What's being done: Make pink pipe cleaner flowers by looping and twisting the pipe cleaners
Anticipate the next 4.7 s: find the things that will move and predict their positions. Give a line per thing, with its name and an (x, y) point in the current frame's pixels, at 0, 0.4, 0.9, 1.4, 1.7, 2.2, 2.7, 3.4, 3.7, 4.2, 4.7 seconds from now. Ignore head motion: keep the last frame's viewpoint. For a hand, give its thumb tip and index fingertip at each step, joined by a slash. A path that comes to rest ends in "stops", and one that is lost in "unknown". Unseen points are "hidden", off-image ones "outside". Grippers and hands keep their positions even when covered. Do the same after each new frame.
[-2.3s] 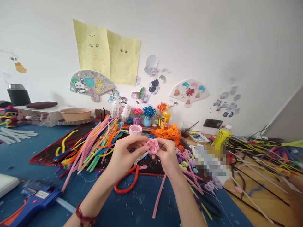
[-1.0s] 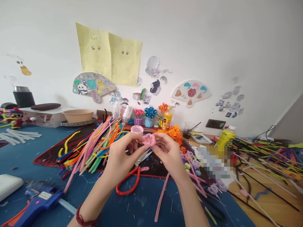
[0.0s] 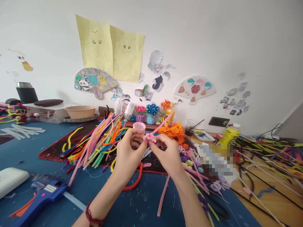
left hand: (149, 139)/(144, 135) (148, 141)/(149, 141) (147, 140)/(148, 141) (150, 137)/(149, 149) (149, 142)/(147, 129) (148, 143)/(146, 132) (148, 143)/(148, 136) (150, 143)/(147, 140) stops
right hand: (149, 142)/(148, 144) (151, 145)/(149, 148) (149, 142)/(146, 142) (150, 142)/(150, 134) (155, 140)/(154, 132) (152, 142)/(151, 129) (153, 142)/(152, 135) (154, 141)/(152, 139) (154, 139)/(152, 133) (153, 139)/(149, 138) (150, 143)/(149, 135)

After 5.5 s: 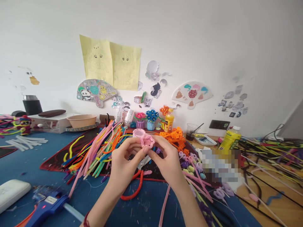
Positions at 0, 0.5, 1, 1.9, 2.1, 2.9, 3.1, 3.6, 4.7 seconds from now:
pink pipe cleaner flower: (148, 141) (152, 147) (147, 151) (151, 147) (154, 149) (155, 152) (156, 150) (151, 149) (153, 154)
left hand: (147, 148)/(144, 143) (148, 149)/(146, 142) (143, 147)/(142, 150) (142, 145)/(144, 147) (145, 147)/(147, 144) (152, 154)/(154, 148) (154, 158)/(153, 145) (149, 152)/(148, 154) (157, 162)/(156, 149)
right hand: (147, 148)/(146, 136) (152, 148)/(146, 145) (149, 150)/(144, 156) (156, 148)/(151, 157) (153, 148)/(147, 155) (147, 154)/(151, 163) (149, 154)/(152, 161) (150, 151)/(153, 163) (146, 153)/(145, 164)

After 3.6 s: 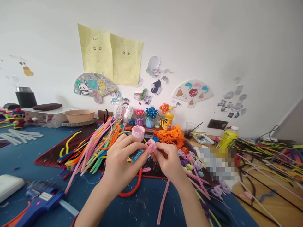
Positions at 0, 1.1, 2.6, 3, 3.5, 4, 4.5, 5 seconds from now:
pink pipe cleaner flower: (151, 146) (154, 151) (149, 148) (144, 147) (149, 146) (148, 145) (152, 151) (156, 154)
left hand: (149, 149)/(148, 151) (158, 160)/(157, 147) (150, 150)/(150, 148) (151, 151)/(148, 148) (148, 148)/(148, 142) (147, 145)/(144, 156) (148, 147)/(144, 160) (150, 152)/(146, 163)
right hand: (150, 149)/(153, 161) (147, 150)/(145, 161) (153, 144)/(150, 145) (141, 156)/(143, 139) (147, 150)/(147, 142) (146, 150)/(145, 142) (154, 152)/(156, 162) (155, 154)/(159, 162)

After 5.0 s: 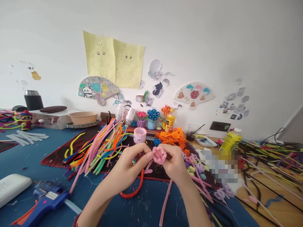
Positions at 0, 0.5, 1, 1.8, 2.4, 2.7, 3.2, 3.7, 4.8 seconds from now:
pink pipe cleaner flower: (159, 155) (158, 152) (159, 153) (159, 155) (157, 148) (157, 147) (158, 150) (157, 150) (154, 152)
left hand: (153, 153)/(149, 164) (158, 153)/(154, 163) (161, 157)/(155, 166) (156, 163)/(152, 167) (152, 153)/(147, 153) (151, 155)/(151, 153) (150, 153)/(151, 151) (150, 152)/(150, 151) (146, 153)/(147, 154)
right hand: (157, 155)/(161, 163) (162, 151)/(163, 160) (164, 153)/(169, 160) (163, 158)/(164, 161) (156, 150)/(154, 154) (157, 148)/(156, 155) (159, 149)/(156, 157) (160, 149)/(158, 158) (155, 152)/(155, 160)

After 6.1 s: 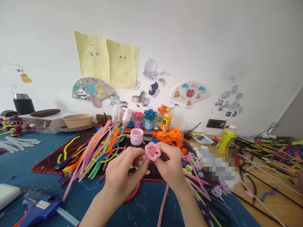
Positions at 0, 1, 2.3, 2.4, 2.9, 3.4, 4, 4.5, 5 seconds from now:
left hand: (145, 157)/(146, 156) (147, 158)/(149, 160) (147, 161)/(152, 159) (147, 161)/(153, 159) (147, 159)/(152, 158) (148, 157)/(146, 151) (149, 155)/(147, 158) (150, 156)/(148, 158) (151, 153)/(148, 157)
right hand: (152, 153)/(153, 162) (150, 157)/(153, 165) (150, 159)/(157, 166) (151, 158)/(158, 165) (151, 158)/(159, 165) (156, 152)/(153, 158) (153, 151)/(151, 157) (155, 152)/(158, 159) (155, 153)/(158, 158)

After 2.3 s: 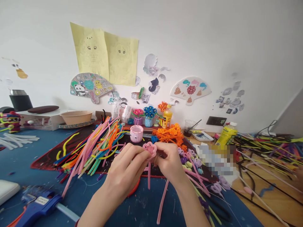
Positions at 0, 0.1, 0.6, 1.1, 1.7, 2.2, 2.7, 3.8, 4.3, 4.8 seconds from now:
pink pipe cleaner flower: (150, 150) (150, 150) (149, 149) (154, 148) (152, 147) (152, 148) (153, 147) (147, 146) (145, 144) (145, 145)
left hand: (147, 158)/(152, 155) (147, 157)/(153, 155) (146, 156)/(151, 155) (147, 154)/(146, 148) (148, 152)/(147, 154) (149, 153)/(148, 155) (150, 150)/(148, 154) (150, 150)/(147, 145) (146, 149)/(146, 148) (147, 151)/(147, 153)
right hand: (150, 155)/(157, 162) (151, 155)/(158, 162) (151, 154)/(159, 162) (155, 148)/(153, 155) (153, 147)/(151, 154) (155, 149)/(158, 156) (155, 149)/(158, 155) (146, 150)/(147, 154) (139, 155)/(137, 155) (141, 150)/(141, 153)

